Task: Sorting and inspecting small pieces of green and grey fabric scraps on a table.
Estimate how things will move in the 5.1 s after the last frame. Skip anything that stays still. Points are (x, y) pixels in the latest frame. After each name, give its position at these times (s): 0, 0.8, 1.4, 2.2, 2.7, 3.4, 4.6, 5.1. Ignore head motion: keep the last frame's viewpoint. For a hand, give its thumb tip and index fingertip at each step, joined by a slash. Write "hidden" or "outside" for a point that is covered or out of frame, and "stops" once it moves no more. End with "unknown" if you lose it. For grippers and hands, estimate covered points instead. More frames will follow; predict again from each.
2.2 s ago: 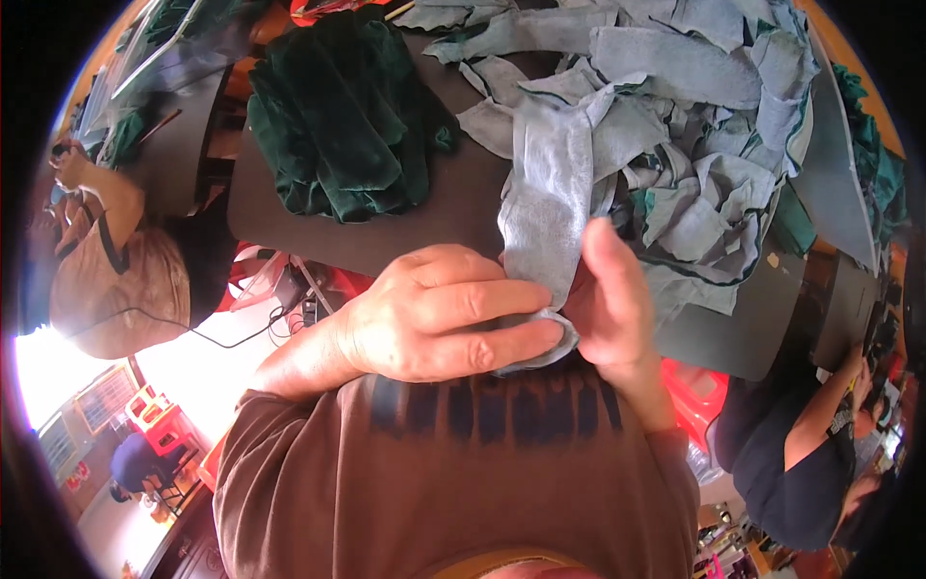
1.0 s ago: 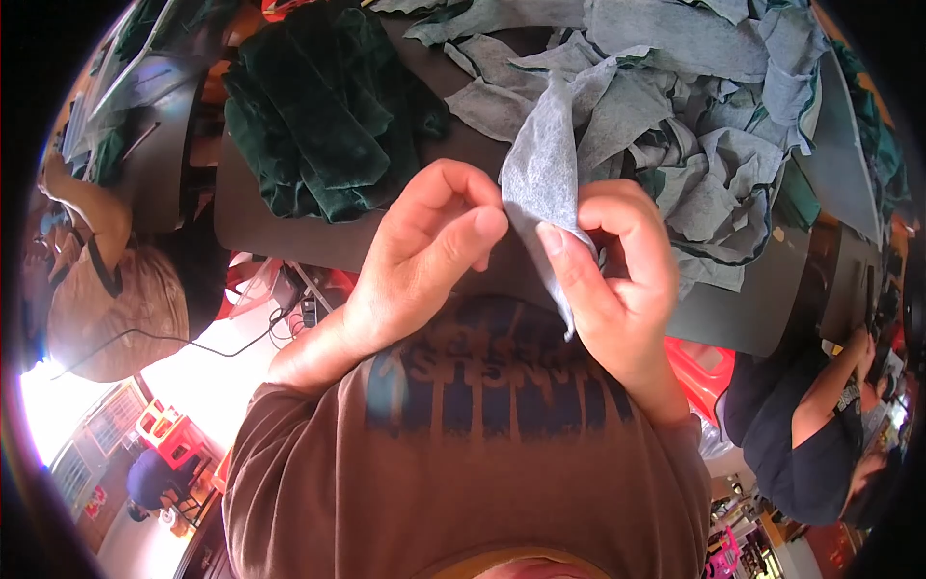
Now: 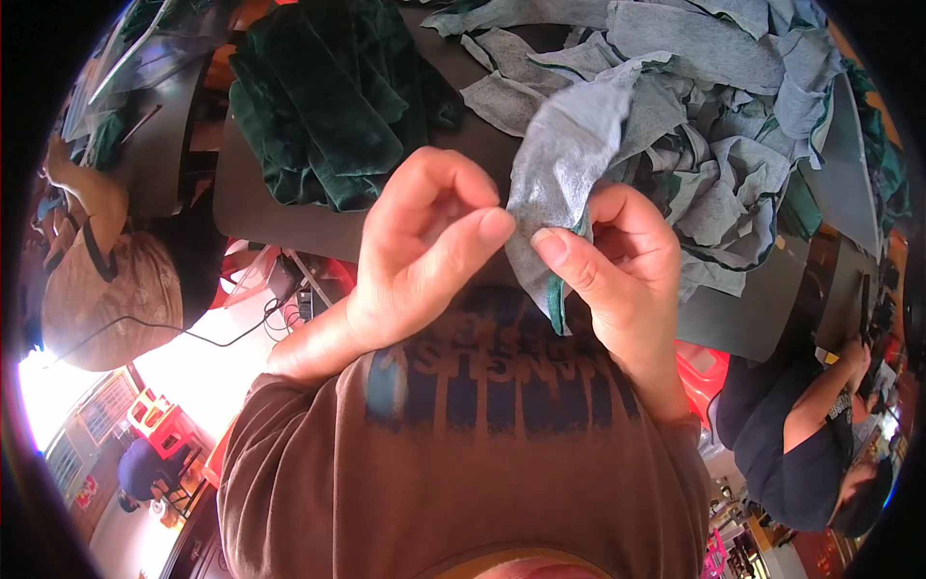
grey-backed green velvet fabric tube: (561, 195) (557, 201) (564, 209) (618, 195) (624, 193) (623, 194) (566, 198) (569, 246)
left hand: (503, 226)/(491, 213) (536, 252)/(531, 232) (520, 224)/(513, 213) (527, 315)/(577, 205) (535, 338)/(599, 223) (572, 331)/(577, 199) (502, 194)/(544, 152) (542, 284)/(591, 268)
right hand: (544, 240)/(572, 248) (560, 237)/(572, 243) (572, 255)/(588, 254) (549, 243)/(571, 245) (640, 245)/(617, 190) (548, 231)/(503, 193) (532, 229)/(512, 155) (571, 251)/(528, 191)

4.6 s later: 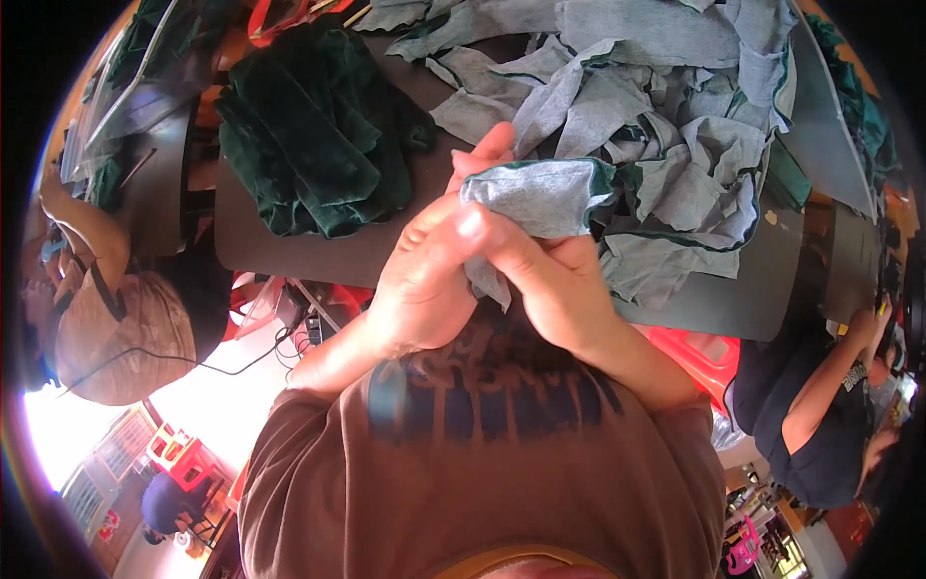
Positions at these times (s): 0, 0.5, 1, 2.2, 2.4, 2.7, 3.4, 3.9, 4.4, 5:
grey-backed green velvet fabric tube: (528, 203) (533, 248) (506, 255) (513, 228) (509, 213) (506, 230) (518, 260) (489, 204) (501, 227) (560, 186)
left hand: (459, 208)/(509, 160) (512, 289)/(561, 268) (519, 286)/(549, 258) (488, 229)/(514, 202) (489, 209)/(504, 185) (515, 232)/(511, 209) (503, 270)/(498, 235) (485, 216)/(492, 166) (339, 179)/(381, 158) (489, 224)/(492, 179)
right hand: (496, 237)/(472, 168) (532, 254)/(487, 202) (548, 319)/(510, 188) (533, 263)/(554, 246) (522, 258)/(550, 229) (516, 263)/(533, 237) (536, 240)/(562, 222) (507, 259)/(523, 197) (625, 236)/(590, 220) (606, 206)/(549, 183)

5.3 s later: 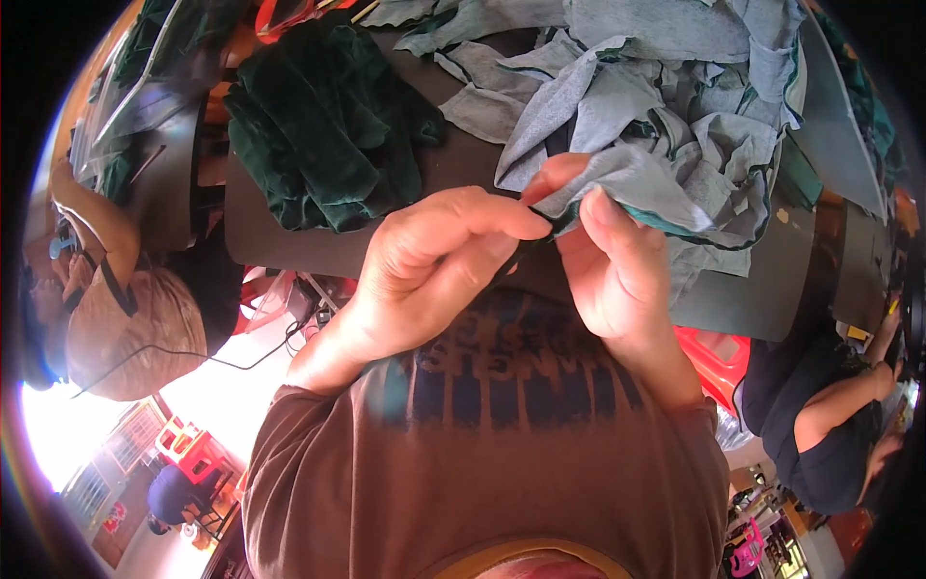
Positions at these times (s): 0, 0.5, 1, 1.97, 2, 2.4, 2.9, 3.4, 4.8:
grey-backed green velvet fabric tube: (600, 185) (610, 198) (630, 169) (615, 163) (614, 164) (597, 192) (558, 195) (535, 215) (510, 282)
left hand: (496, 237)/(526, 220) (521, 283)/(596, 239) (502, 292)/(584, 247) (539, 330)/(578, 214) (541, 336)/(580, 215) (530, 313)/(573, 215) (509, 324)/(562, 218) (493, 255)/(551, 197) (499, 325)/(536, 286)
right hand: (594, 207)/(562, 165) (654, 176)/(549, 171) (653, 184)/(552, 184) (576, 183)/(462, 190) (578, 185)/(465, 188) (671, 186)/(515, 153) (564, 206)/(472, 206) (591, 228)/(524, 139) (538, 292)/(512, 244)

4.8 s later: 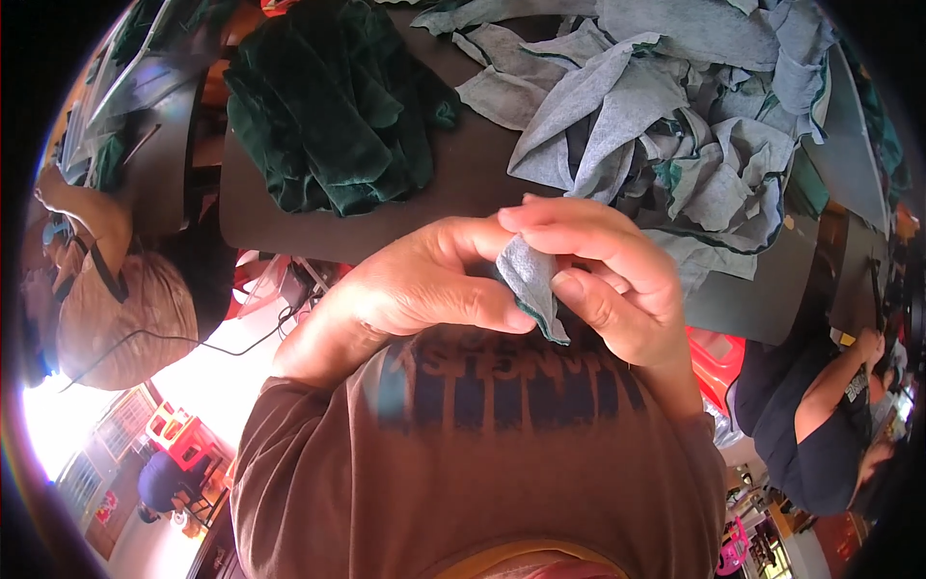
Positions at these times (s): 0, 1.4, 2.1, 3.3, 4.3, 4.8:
grey-backed green velvet fabric tube: (530, 278) (551, 246) (562, 249) (528, 191) (514, 221) (353, 212)
left hand: (517, 322)/(555, 282) (544, 230)/(552, 205) (538, 274)/(545, 224) (486, 210)/(491, 178) (442, 217)/(461, 204) (224, 109)/(255, 100)
right hand: (557, 289)/(536, 238) (560, 268)/(578, 234) (571, 262)/(598, 240) (541, 260)/(569, 171) (582, 237)/(591, 232) (468, 302)/(472, 278)

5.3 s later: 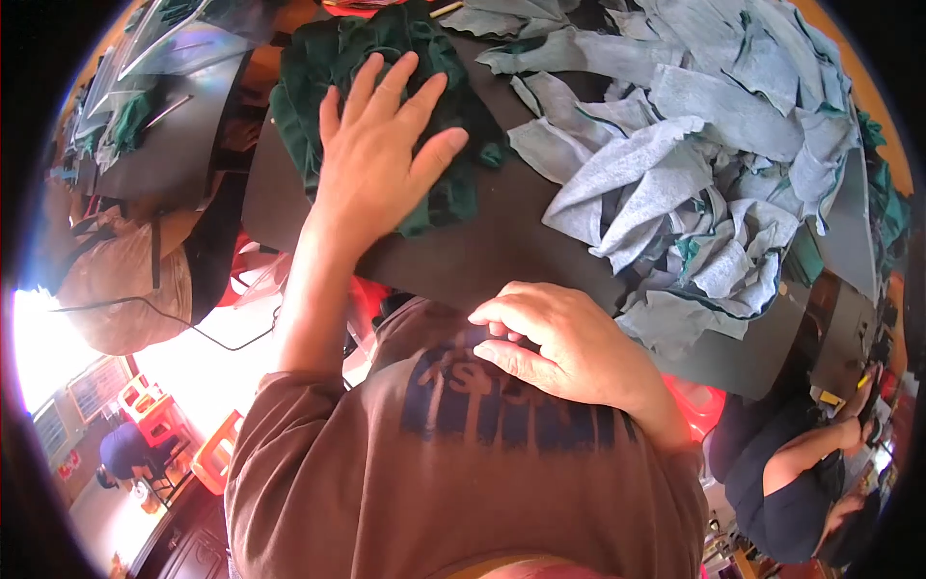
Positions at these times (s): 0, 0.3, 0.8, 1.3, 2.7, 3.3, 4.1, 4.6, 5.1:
grey-backed green velvet fabric tube: (398, 145) (365, 124) stops
grey-backed green velvet fabric tube: (619, 162) (619, 162) (642, 176) (648, 248) (631, 266) (605, 285) (610, 292) (610, 285) (612, 279)
left hand: (457, 140)/(437, 77) (469, 144)/(456, 73) (577, 198)/(590, 174) (590, 278)/(590, 257) (584, 286)/(582, 253) (577, 269)/(575, 276) (570, 299)/(598, 285) (555, 334)/(613, 272) (555, 337)/(605, 274)
right hand: (486, 355)/(491, 326) (490, 362)/(491, 335) (562, 348)/(561, 335) (624, 288)/(625, 286) (610, 297)/(618, 304) (609, 309)/(598, 303) (659, 283)/(623, 260) (638, 259)/(575, 231) (623, 281)/(555, 215)

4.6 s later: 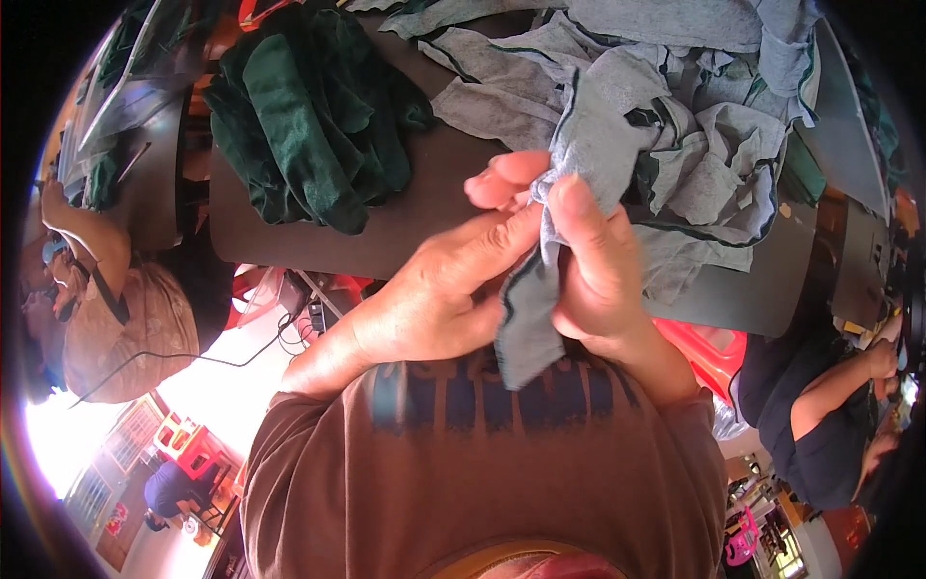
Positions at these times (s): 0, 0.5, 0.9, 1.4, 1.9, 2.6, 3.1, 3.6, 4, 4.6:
grey-backed green velvet fabric tube: (557, 224) (554, 216) (533, 260) (515, 229) (487, 282) (502, 289) (486, 289) (482, 238) (494, 221) (534, 246)
left hand: (522, 293)/(565, 210) (489, 296)/(565, 216) (449, 312)/(542, 239) (415, 257)/(539, 230) (398, 272)/(460, 320) (507, 327)/(541, 281) (496, 336)/(512, 294) (475, 222)/(495, 196) (500, 225)/(500, 198) (528, 326)/(542, 294)
right hand: (580, 187)/(504, 172) (568, 216)/(487, 162) (549, 199)/(450, 187) (564, 266)/(499, 142) (518, 253)/(450, 195) (547, 279)/(529, 254) (522, 295)/(534, 266) (517, 269)/(522, 252) (522, 247)/(515, 208) (551, 246)/(582, 222)

